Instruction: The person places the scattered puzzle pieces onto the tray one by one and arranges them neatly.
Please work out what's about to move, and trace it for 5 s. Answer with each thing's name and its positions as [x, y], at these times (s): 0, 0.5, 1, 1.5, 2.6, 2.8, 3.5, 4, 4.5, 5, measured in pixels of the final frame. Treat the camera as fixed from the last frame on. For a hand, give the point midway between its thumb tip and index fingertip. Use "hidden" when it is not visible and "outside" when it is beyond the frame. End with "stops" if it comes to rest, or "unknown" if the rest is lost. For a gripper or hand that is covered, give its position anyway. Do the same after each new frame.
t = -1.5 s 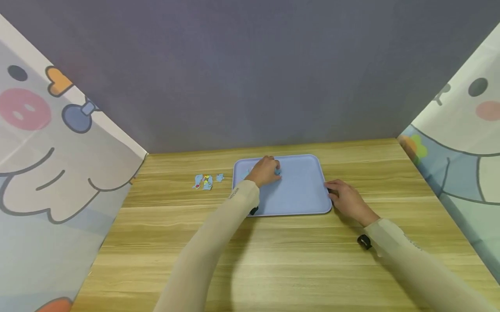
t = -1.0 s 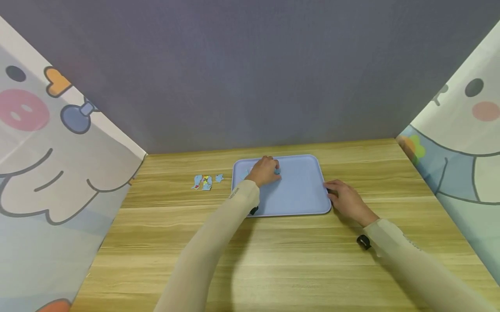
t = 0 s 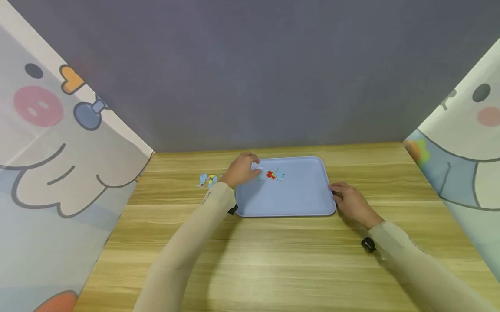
puzzle piece with yellow figure: [211, 180] [211, 180] [211, 180] [211, 179] [212, 178] [211, 178] [217, 176] [223, 175] [232, 173] [245, 171]
left hand: [259, 168] [239, 170] [219, 176] [210, 183] [213, 181] [213, 181] [219, 178] [226, 177] [235, 175] [247, 172]

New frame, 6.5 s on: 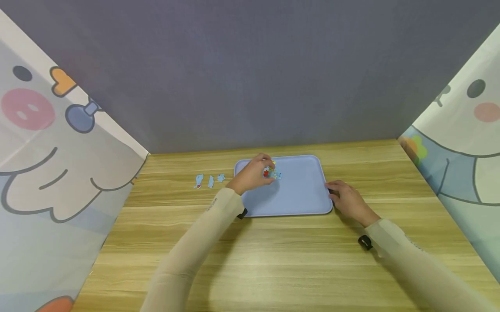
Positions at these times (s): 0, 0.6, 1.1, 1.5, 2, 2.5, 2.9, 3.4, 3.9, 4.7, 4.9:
puzzle piece with yellow figure: [272, 171] [284, 173] [288, 172] stops
left hand: [275, 176] [289, 179] [293, 177] [294, 176] [290, 173] [284, 168] [266, 167] [245, 170] [224, 175] [210, 184] [210, 184]

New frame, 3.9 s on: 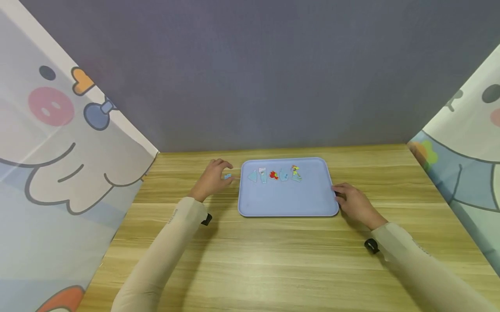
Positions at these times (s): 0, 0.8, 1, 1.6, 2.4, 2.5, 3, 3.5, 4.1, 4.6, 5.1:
narrow light blue puzzle piece: hidden [218, 180] [218, 180] [218, 179] [221, 179] [221, 179] [230, 176] [239, 173] [255, 170] [269, 168] [284, 173]
left hand: [231, 175] [217, 182] [217, 183] [218, 182] [220, 181] [220, 181] [227, 180] [237, 177] [253, 172] [270, 172] [286, 178]

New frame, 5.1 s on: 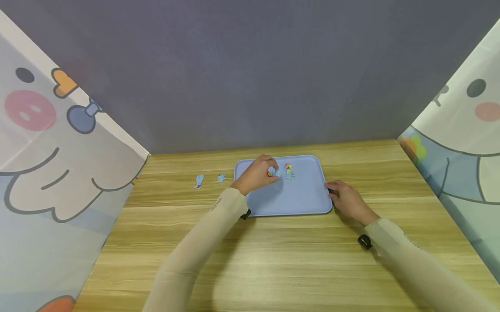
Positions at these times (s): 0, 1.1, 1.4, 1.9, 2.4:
narrow light blue puzzle piece: [277, 172] [298, 173] stops
left hand: [279, 177] [300, 176] [302, 177] [303, 174] [294, 169]

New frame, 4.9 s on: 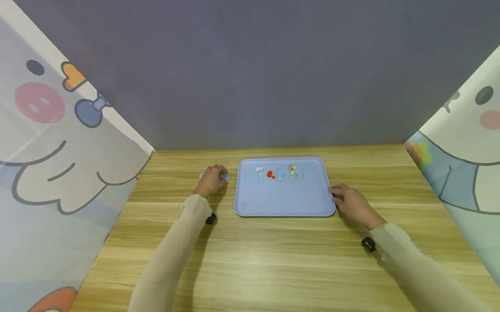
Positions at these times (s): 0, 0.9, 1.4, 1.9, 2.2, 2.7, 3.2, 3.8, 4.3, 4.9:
star-shaped blue puzzle piece: [224, 177] [232, 177] [245, 189] stops
left hand: [225, 179] [233, 180] [246, 194] [247, 195] [244, 190] [234, 184] [217, 179] [205, 178] stops

